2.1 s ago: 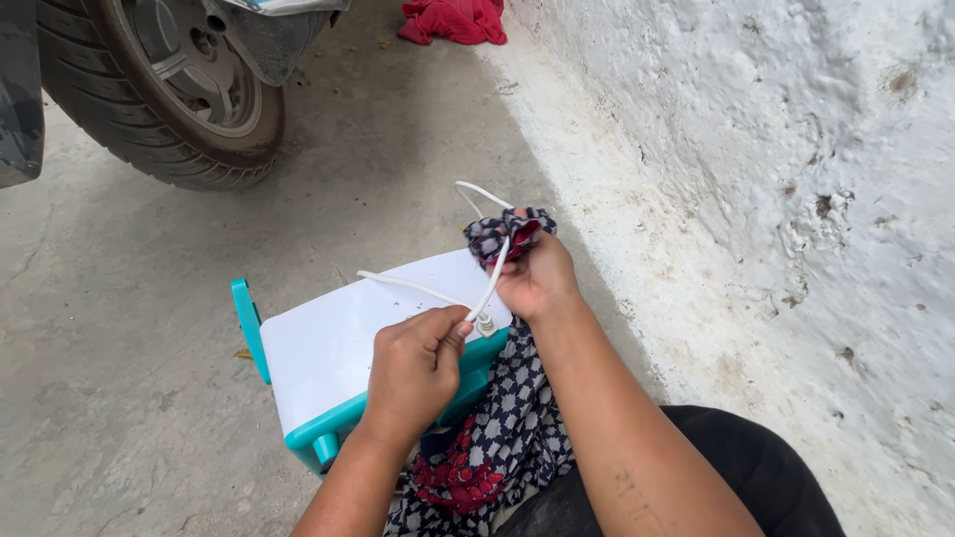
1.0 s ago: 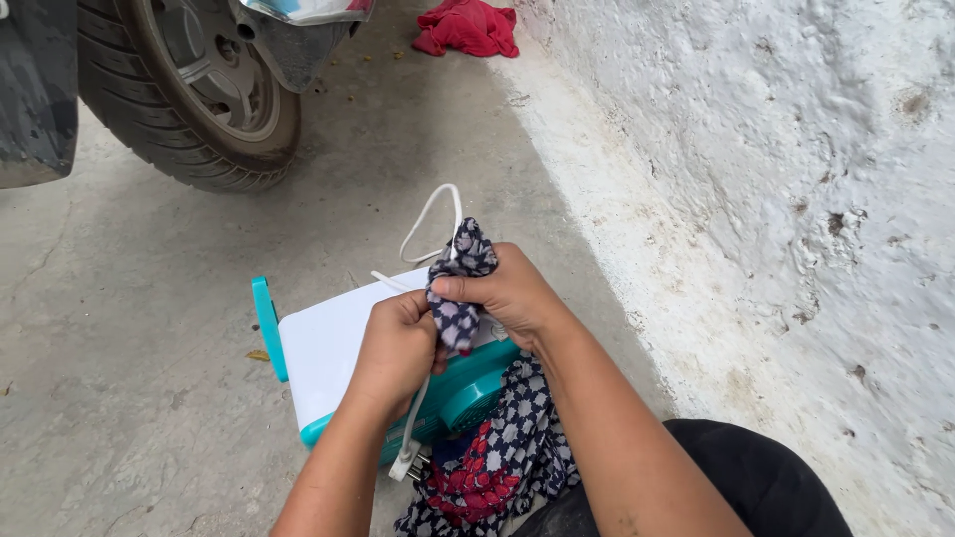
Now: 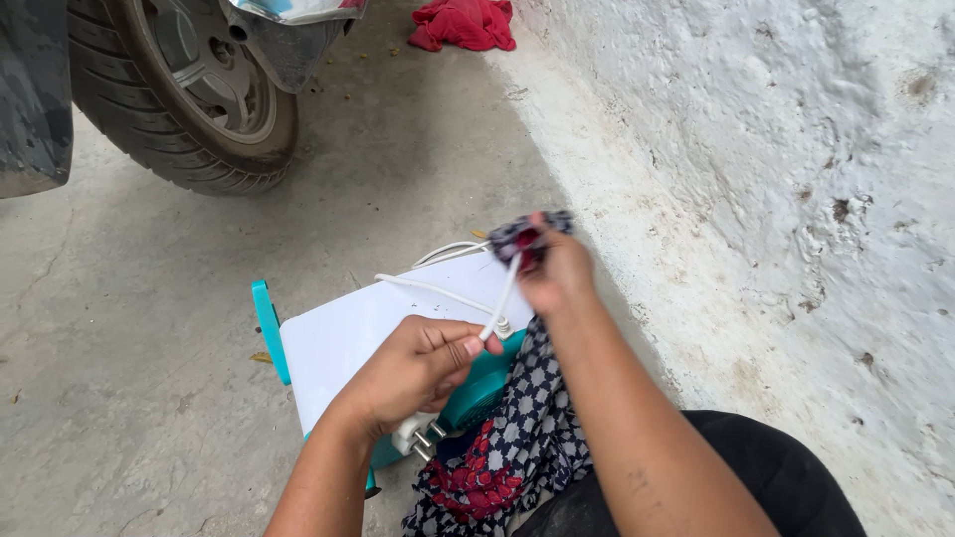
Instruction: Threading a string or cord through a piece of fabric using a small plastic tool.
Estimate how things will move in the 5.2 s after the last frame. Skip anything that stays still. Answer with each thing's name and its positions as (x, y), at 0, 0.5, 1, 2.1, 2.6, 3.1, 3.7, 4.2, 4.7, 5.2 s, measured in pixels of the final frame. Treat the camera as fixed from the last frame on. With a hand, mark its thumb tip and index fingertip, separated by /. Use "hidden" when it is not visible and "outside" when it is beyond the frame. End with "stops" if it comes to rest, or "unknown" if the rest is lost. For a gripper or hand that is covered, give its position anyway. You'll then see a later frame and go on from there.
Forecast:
navy patterned cloth with red flowers: (530, 410) (518, 425) (529, 416) (518, 427) (531, 426) (525, 427) (522, 433) (531, 430) (519, 428) (520, 438)
white power cord with three-pin plug: (501, 304) (447, 306) (467, 287) (455, 287) (462, 277) (467, 281) (445, 303) (471, 299) (452, 307) (443, 300)
left hand: (480, 341)/(500, 353) (446, 303)/(459, 328) (445, 307)/(468, 328) (455, 314)/(466, 324) (438, 314)/(463, 322) (432, 318)/(462, 327) (444, 317)/(468, 313) (451, 312)/(478, 323) (448, 308)/(459, 336) (443, 301)/(463, 306)
right hand: (533, 219)/(524, 229) (448, 262)/(452, 269) (513, 225)/(505, 242) (463, 280)/(457, 273) (490, 254)/(482, 249) (502, 229)/(487, 241) (443, 293)/(445, 276) (512, 230)/(508, 237) (468, 250)/(466, 256) (441, 289)/(446, 285)

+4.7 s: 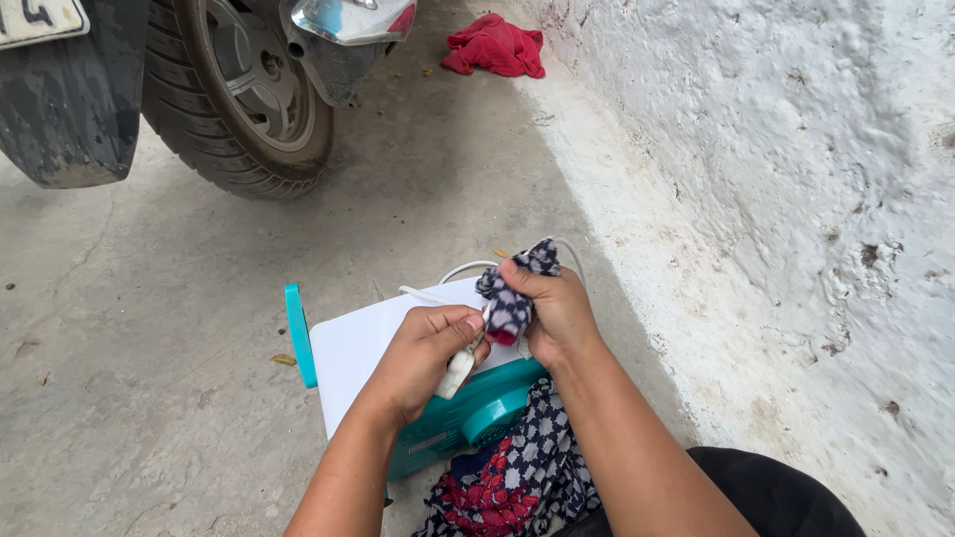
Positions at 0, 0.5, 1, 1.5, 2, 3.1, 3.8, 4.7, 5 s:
white power cord with three-pin plug: (485, 316) (477, 309) (469, 299) (498, 303) (506, 305) (495, 321) (490, 312) (506, 309) (481, 294)
left hand: (482, 317)/(491, 345) (477, 310)/(495, 316) (472, 307)/(488, 322) (485, 317)/(497, 340) (491, 324)/(501, 347) (494, 324)/(502, 347) (486, 318)/(496, 339) (492, 326)/(503, 344) (480, 313)/(493, 329)
right hand: (503, 263)/(499, 268) (476, 298)/(479, 295) (473, 302)/(472, 293) (544, 252)/(531, 262) (560, 241)/(545, 255) (526, 247)/(528, 259) (510, 268)/(511, 274) (530, 246)/(523, 259) (487, 300)/(492, 290)

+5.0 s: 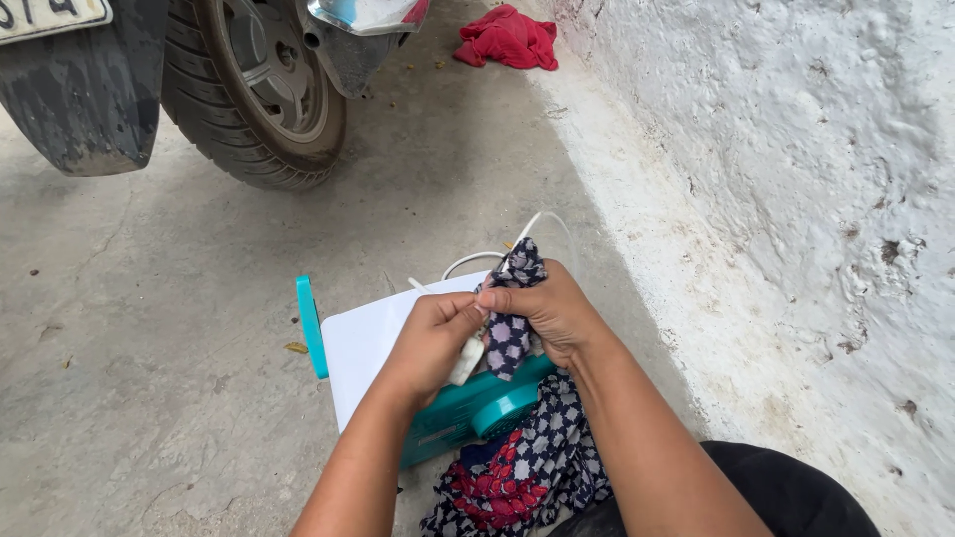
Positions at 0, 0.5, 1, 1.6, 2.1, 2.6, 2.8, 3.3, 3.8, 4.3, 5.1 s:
white power cord with three-pin plug: (488, 286) (517, 299) (504, 295) (493, 265) (489, 307) (502, 304) (516, 312) (506, 303) (484, 301) (464, 307) (482, 308)
left hand: (487, 306)/(499, 322) (491, 321)/(503, 342) (495, 319)/(515, 329) (473, 298)/(485, 316) (491, 313)/(512, 321) (495, 318)/(521, 318) (507, 326)/(532, 335) (493, 323)/(520, 328) (477, 310)/(504, 316) (470, 318)/(482, 331) (479, 317)/(493, 337)
right hand: (494, 292)/(498, 283) (588, 223)/(573, 235) (539, 238)/(526, 247) (474, 287)/(476, 287) (541, 238)/(529, 250) (517, 244)/(510, 253) (561, 235)/(550, 244) (519, 248)/(521, 255) (477, 279)/(479, 282) (460, 294)/(475, 281) (485, 255)/(487, 269)

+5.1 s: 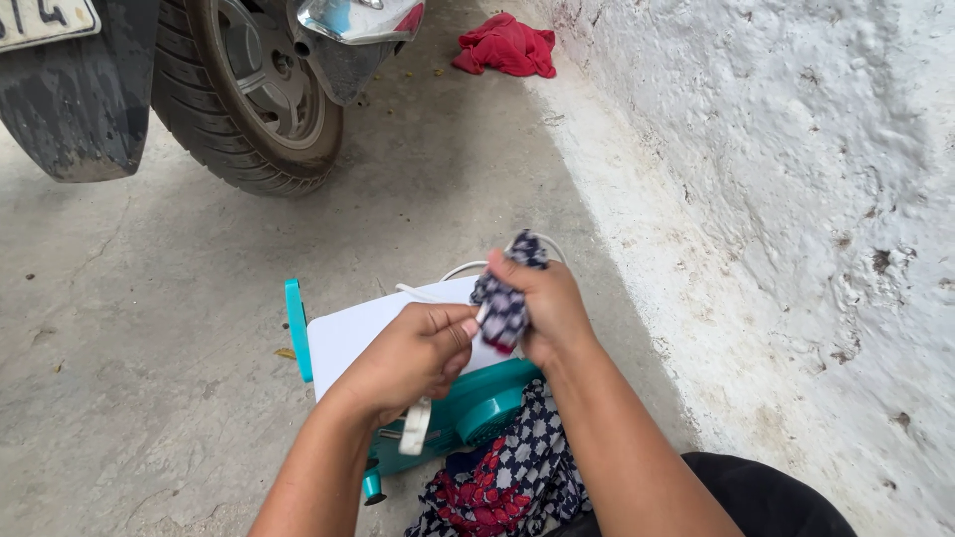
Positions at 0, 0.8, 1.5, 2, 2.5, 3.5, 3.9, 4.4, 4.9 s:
navy patterned cloth with red flowers: (531, 446) (543, 440) (546, 444) (551, 434) (556, 433) (540, 452) (555, 445) (549, 445) (563, 423)
white power cord with three-pin plug: (482, 313) (508, 322) (506, 314) (493, 315) (509, 285) (483, 289) (531, 310) (481, 296) (549, 312)
left hand: (478, 322)/(492, 343) (494, 348)/(518, 367) (493, 337)/(516, 352) (518, 339)/(525, 348) (476, 307)/(494, 324) (482, 305)/(495, 297) (531, 324)/(540, 325) (482, 311)/(492, 308) (508, 357)/(521, 377)
right hand: (486, 260)/(487, 274) (522, 240)/(514, 257) (517, 244)/(511, 255) (546, 225)/(541, 234) (598, 235)/(589, 246) (493, 261)/(498, 273) (552, 232)/(547, 244) (481, 280)/(489, 282) (631, 228)/(625, 240)

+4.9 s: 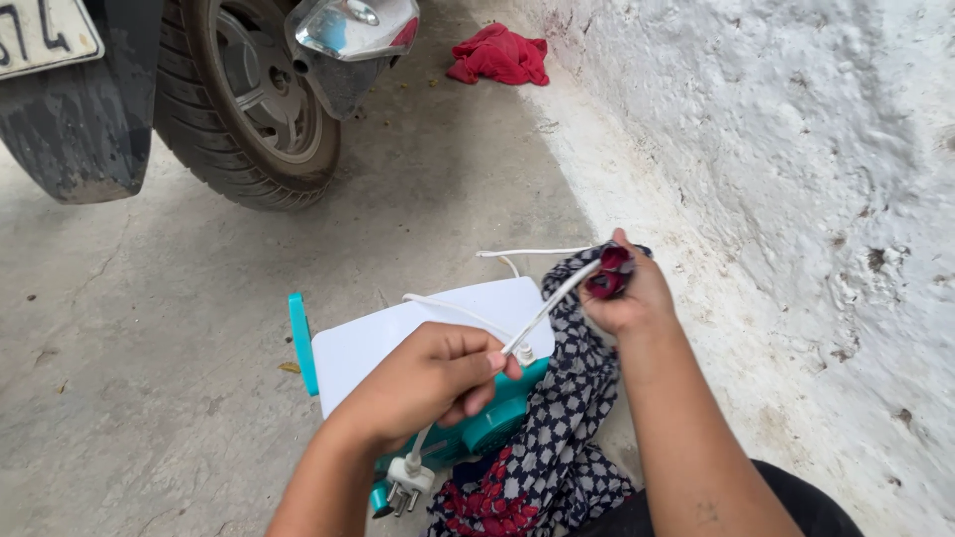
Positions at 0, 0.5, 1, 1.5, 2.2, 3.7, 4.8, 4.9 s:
navy patterned cloth with red flowers: (558, 425) (549, 441) (555, 433) (531, 450) (528, 456) (543, 447) (555, 441) (553, 428)
white power cord with three-pin plug: (540, 315) (492, 301) (529, 304) (476, 292) (469, 310) (490, 301) (509, 292) (520, 294)
left hand: (500, 361)/(514, 381) (485, 310)/(504, 304) (504, 334)/(518, 349) (473, 305)/(469, 310) (467, 320)/(475, 311) (477, 330)/(477, 333) (478, 325)/(480, 322) (488, 324)/(480, 334)
right hand: (620, 229)/(614, 241) (540, 232)/(535, 251) (587, 235)/(579, 238) (519, 240)/(513, 256) (490, 259)/(489, 272) (527, 259)/(516, 263) (548, 232)/(547, 241) (592, 229)/(587, 236)

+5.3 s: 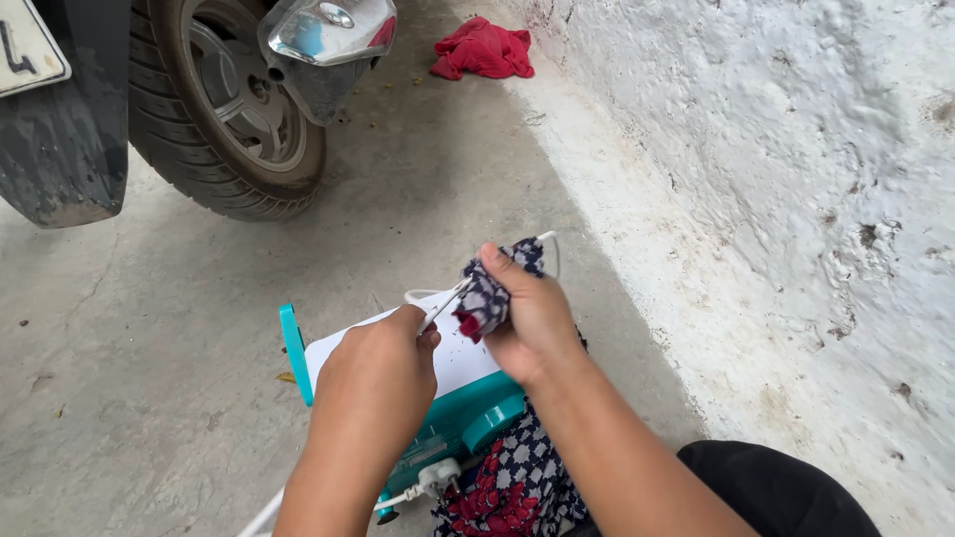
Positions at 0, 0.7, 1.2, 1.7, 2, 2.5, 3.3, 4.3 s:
navy patterned cloth with red flowers: (525, 456) (534, 462) (540, 461) (558, 433) (550, 436) (538, 451) (544, 446) (532, 445)
white power cord with three-pin plug: (442, 306) (464, 315) (480, 318) (504, 309) (474, 305) (462, 306) (494, 309) (488, 315)
left hand: (428, 334)/(420, 342) (452, 329)/(452, 322) (462, 360)/(464, 356) (457, 349)/(471, 342) (455, 349)/(440, 330) (445, 329)/(449, 329) (480, 327)/(480, 318) (474, 335)/(487, 327)
right hand: (503, 246)/(499, 254) (482, 286)/(484, 280) (493, 262)/(499, 276) (574, 234)/(563, 245) (565, 242)/(550, 242) (450, 332)/(454, 309) (536, 253)/(526, 261) (524, 257)/(515, 263)

